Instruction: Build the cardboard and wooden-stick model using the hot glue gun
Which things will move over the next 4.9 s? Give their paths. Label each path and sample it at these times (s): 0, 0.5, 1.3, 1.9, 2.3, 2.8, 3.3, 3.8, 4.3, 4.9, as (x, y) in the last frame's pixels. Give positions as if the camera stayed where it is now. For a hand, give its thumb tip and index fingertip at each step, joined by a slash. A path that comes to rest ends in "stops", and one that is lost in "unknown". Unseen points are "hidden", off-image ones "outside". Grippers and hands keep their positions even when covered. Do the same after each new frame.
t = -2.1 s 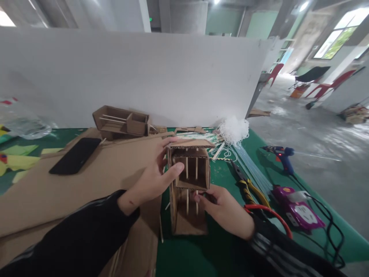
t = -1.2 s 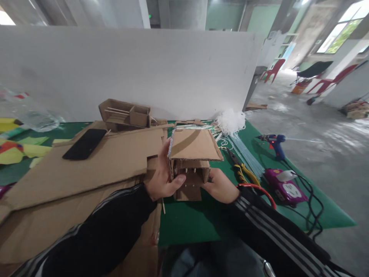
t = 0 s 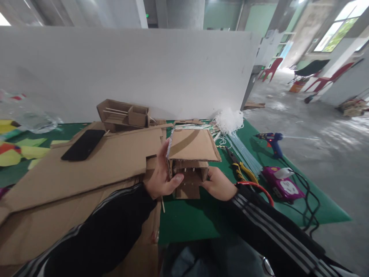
left hand: (183, 175)/(169, 138) (183, 176)/(169, 141) (184, 179)/(169, 142) (182, 179)/(167, 142) (183, 182)/(165, 141) (189, 180)/(168, 141) (187, 177)/(167, 141) stops
right hand: (193, 180)/(186, 180) (194, 181)/(187, 180) (194, 186)/(201, 162) (199, 181)/(199, 163) (200, 182)/(200, 163) (200, 181)/(200, 164) (198, 180)/(201, 162) (197, 182)/(193, 180) stops

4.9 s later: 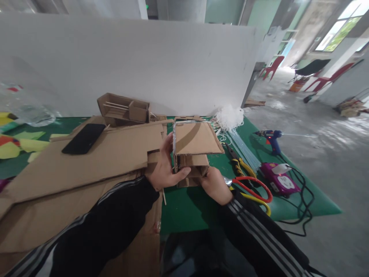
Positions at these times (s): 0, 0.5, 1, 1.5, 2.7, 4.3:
left hand: (190, 169)/(172, 134) (190, 169)/(172, 134) (191, 169)/(173, 135) (191, 169)/(172, 134) (192, 153)/(204, 140) (221, 182)/(205, 153)

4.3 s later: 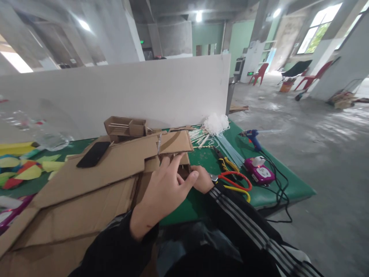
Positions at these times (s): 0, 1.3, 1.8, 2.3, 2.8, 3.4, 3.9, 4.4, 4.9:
left hand: (194, 172)/(184, 153) (172, 142)/(186, 146) (174, 144)/(184, 148) (176, 145)/(183, 152) stops
right hand: (187, 176)/(184, 178) (189, 177)/(184, 177) (189, 176)/(184, 177) (188, 176)/(183, 175) (187, 175)/(184, 176) (196, 177)/(190, 166) (196, 174)/(191, 165) (198, 163)/(194, 161) (183, 155)/(181, 155)

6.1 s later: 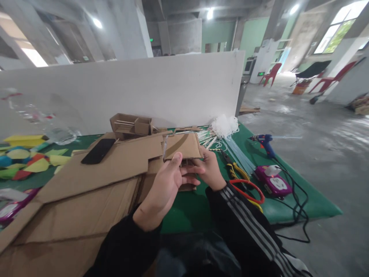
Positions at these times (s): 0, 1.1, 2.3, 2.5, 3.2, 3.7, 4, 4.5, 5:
right hand: (190, 157)/(187, 157) (194, 180)/(192, 165) (194, 169)/(192, 154) (192, 169)/(192, 154) (202, 171)/(200, 158) (192, 179)/(188, 180) (193, 178)/(191, 179) (196, 176)/(195, 179) (197, 175)/(196, 177)

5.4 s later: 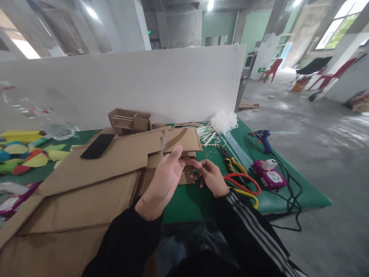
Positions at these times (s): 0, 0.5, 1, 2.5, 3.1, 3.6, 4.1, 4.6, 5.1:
right hand: (196, 164)/(197, 168) (195, 167)/(199, 169) (205, 161)/(206, 163) (196, 163)/(198, 170) (195, 166)/(196, 169) (190, 175)/(190, 177) (191, 174)/(190, 176) (192, 174)/(191, 174) (194, 171)/(195, 174)

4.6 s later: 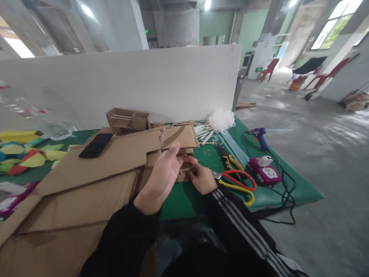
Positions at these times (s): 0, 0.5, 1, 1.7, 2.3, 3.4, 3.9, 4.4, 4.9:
right hand: (191, 171)/(189, 172) (192, 168)/(193, 171) (192, 167)/(195, 170) (195, 167)/(196, 169) (191, 173)/(190, 173) (197, 163)/(198, 170) (196, 167)/(196, 170) (191, 173)/(188, 172) (195, 167)/(194, 168)

